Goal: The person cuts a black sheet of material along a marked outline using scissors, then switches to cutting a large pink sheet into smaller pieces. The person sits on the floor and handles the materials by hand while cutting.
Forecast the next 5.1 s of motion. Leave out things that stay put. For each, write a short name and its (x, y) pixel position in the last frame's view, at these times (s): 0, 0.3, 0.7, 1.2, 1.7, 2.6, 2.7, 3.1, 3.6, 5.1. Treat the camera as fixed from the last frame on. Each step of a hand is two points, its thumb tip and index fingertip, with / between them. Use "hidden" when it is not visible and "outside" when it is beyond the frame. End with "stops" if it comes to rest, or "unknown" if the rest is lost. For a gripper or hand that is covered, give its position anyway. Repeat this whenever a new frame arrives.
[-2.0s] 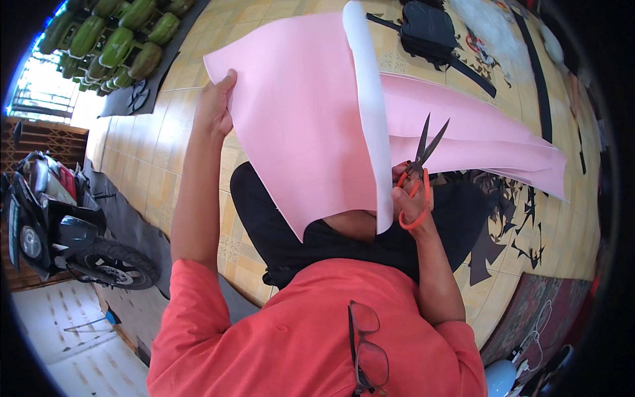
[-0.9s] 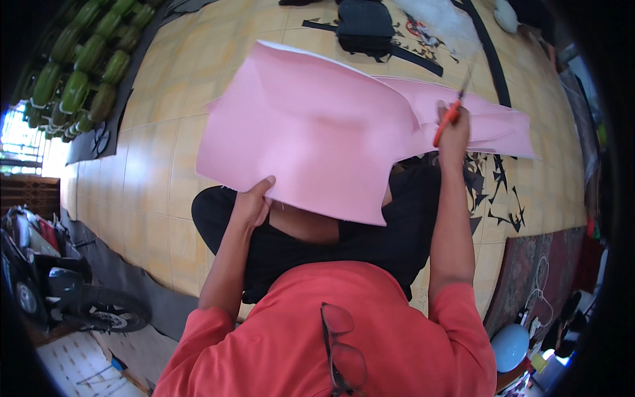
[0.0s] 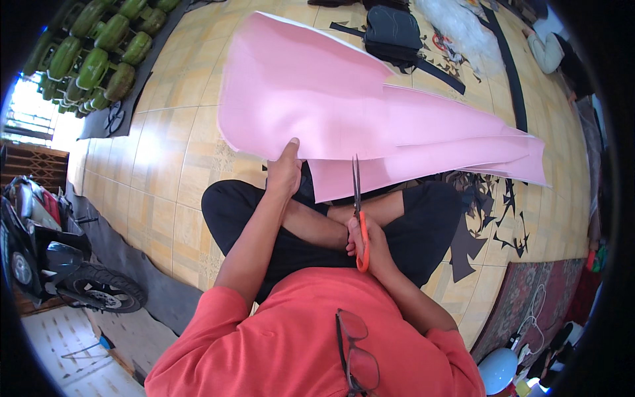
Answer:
orange-handled scissors: (359, 214) (351, 211) (353, 209) (366, 202) (399, 217) (419, 239) (418, 241) (422, 238) (427, 235) (438, 232)
pink sheet piece: (303, 97) (309, 100) (328, 111) (333, 118) (392, 146) (409, 186) (408, 186) (409, 189) (404, 194) (401, 191)
left hand: (296, 142)/(289, 129) (301, 144)/(293, 131) (312, 154)/(310, 145) (323, 148)/(320, 137) (368, 172)/(370, 160) (376, 214)/(381, 206) (376, 215)/(381, 207) (373, 220)/(379, 213) (368, 238)/(373, 229) (385, 134)/(388, 120)
right hand: (352, 219)/(350, 227) (346, 213)/(339, 227) (347, 210)/(340, 227) (361, 205)/(351, 212) (398, 222)/(376, 231) (423, 242)/(397, 258) (424, 245)/(398, 260) (426, 240)/(400, 254) (427, 239)/(405, 245) (433, 243)/(424, 246)

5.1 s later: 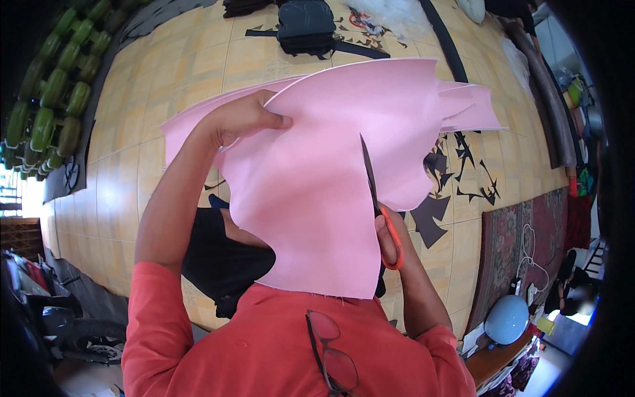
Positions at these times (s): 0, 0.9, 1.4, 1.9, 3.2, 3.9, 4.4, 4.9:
orange-handled scissors: (378, 204) (354, 192) (356, 191) (358, 175) (369, 162) (391, 159) (316, 203) (306, 208)
pink sheet piece: (327, 174) (318, 177) (316, 183) (317, 181) (287, 187) (239, 132) (255, 124) (233, 129)
left hand: (292, 123)/(298, 109) (286, 141)/(284, 127) (292, 151)/(290, 136) (286, 155)/(280, 139) (281, 165)/(283, 155) (207, 107)/(216, 97) (220, 149)/(216, 140) (196, 147)/(193, 138)
right hand: (374, 216)/(369, 222) (351, 195)/(345, 216) (355, 192)/(342, 213) (359, 180)/(348, 198) (367, 168)/(369, 186) (396, 164)/(371, 176) (306, 215)/(309, 221) (298, 220)/(304, 228)

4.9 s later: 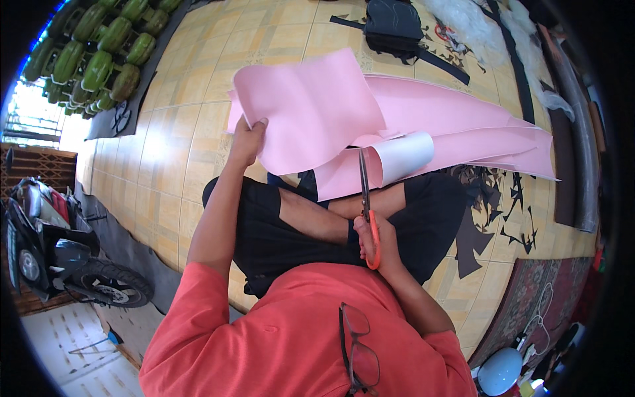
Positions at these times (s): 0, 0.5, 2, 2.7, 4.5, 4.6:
orange-handled scissors: (367, 209) (348, 213) (362, 215) (408, 231) stops
pink sheet piece: (308, 111) (304, 116) (332, 105) (401, 135) (390, 192) (391, 191)
left hand: (266, 120)/(263, 110) (260, 126)/(257, 117) (268, 109)/(267, 96) (346, 114)/(341, 103) (363, 170)/(361, 158) (363, 171)/(361, 158)
right hand: (357, 219)/(359, 228) (342, 220)/(346, 235) (348, 229)/(352, 234) (400, 243)/(389, 250) (397, 235)/(393, 244) (398, 233)/(394, 242)

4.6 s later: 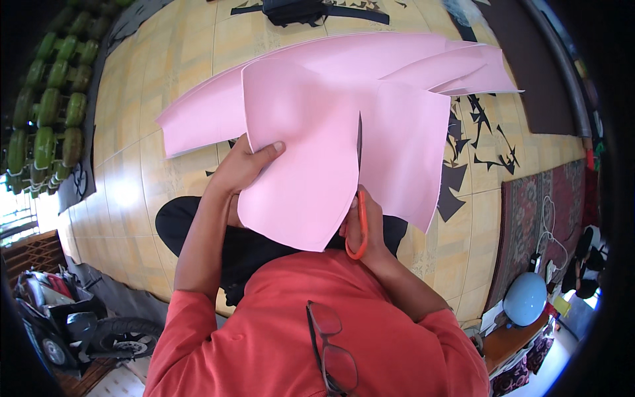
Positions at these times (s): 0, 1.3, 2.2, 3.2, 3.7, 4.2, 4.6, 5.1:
orange-handled scissors: (361, 193) (349, 147) (332, 132) (273, 165) (267, 172) (270, 182) (282, 177) (284, 188)
pink sheet piece: (322, 154) (259, 156) (246, 178) (180, 118) (181, 118) (193, 119) (210, 112) (226, 113)
left hand: (282, 145)/(280, 132) (247, 155)/(250, 136) (228, 157)/(240, 154) (206, 147)/(213, 140) (205, 153)/(210, 143) (206, 161)/(212, 143) (222, 170)/(225, 143) (213, 140)/(211, 129)
right hand: (345, 195)/(346, 205) (353, 150)/(348, 171) (332, 140)/(314, 159) (260, 187)/(268, 172) (263, 182)/(268, 194) (268, 195)/(271, 200) (280, 189)/(291, 202) (287, 187)/(295, 212)

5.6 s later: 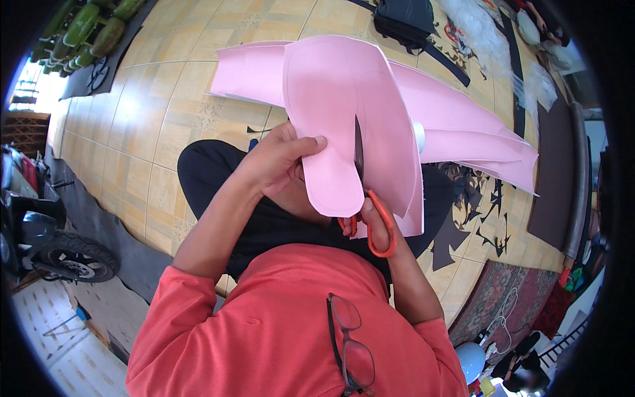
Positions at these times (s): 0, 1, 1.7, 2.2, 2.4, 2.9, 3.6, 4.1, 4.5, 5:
orange-handled scissors: (365, 191) (366, 146) (365, 183) (363, 179) (365, 170) (375, 155) (380, 161) (408, 165) (419, 188) (425, 161)
pink sheet piece: (339, 124) (349, 151) (337, 169) (323, 183) (323, 189) (304, 158) (195, 138) (179, 129) stops
curved pink sheet strip: hidden hidden hidden hidden (376, 172) (376, 172) (376, 172) (376, 172) (375, 179) (364, 138)
left hand: (323, 139)/(332, 131) (326, 124)/(327, 119) (326, 143)/(328, 138) (325, 155)/(330, 147) (325, 162)/(331, 156) (293, 132)/(296, 124) (185, 125)/(179, 125) (272, 126)/(272, 121) (367, 201)/(355, 180) (369, 165)/(368, 154)
right hand: (361, 199)/(350, 215) (348, 204)/(345, 192) (356, 189)/(349, 192) (361, 185)/(354, 198) (363, 174)/(355, 191) (377, 153)/(369, 174) (385, 157)/(375, 174) (398, 168)/(391, 179) (410, 197)/(422, 197) (394, 173)/(404, 166)

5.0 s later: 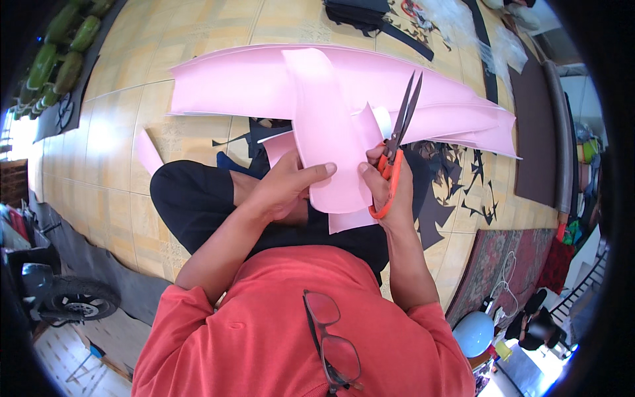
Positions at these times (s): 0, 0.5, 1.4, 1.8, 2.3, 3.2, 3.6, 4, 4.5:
orange-handled scissors: (392, 148) (319, 166) (311, 168) (310, 163) (318, 167) (312, 127) (312, 121) (319, 152) (323, 158)
curved pink sheet strip: (325, 134) (219, 93) (239, 95) (255, 99) (261, 109) (285, 151) (295, 165) (266, 149) (266, 166)
left hand: (331, 164)/(331, 151) (229, 114)/(231, 97) (243, 133)/(248, 111) (251, 147)/(254, 128) (255, 156)/(264, 140) (261, 124)/(267, 109) (271, 137)/(279, 123) (261, 128)/(268, 119) (267, 141)/(266, 140)
right hand: (361, 166)/(370, 156) (306, 182)/(312, 174) (305, 180)/(306, 184) (296, 181)/(310, 172) (306, 182)/(323, 189) (305, 181)/(298, 162) (298, 176)/(298, 167) (314, 163)/(311, 168) (311, 174)/(318, 164)

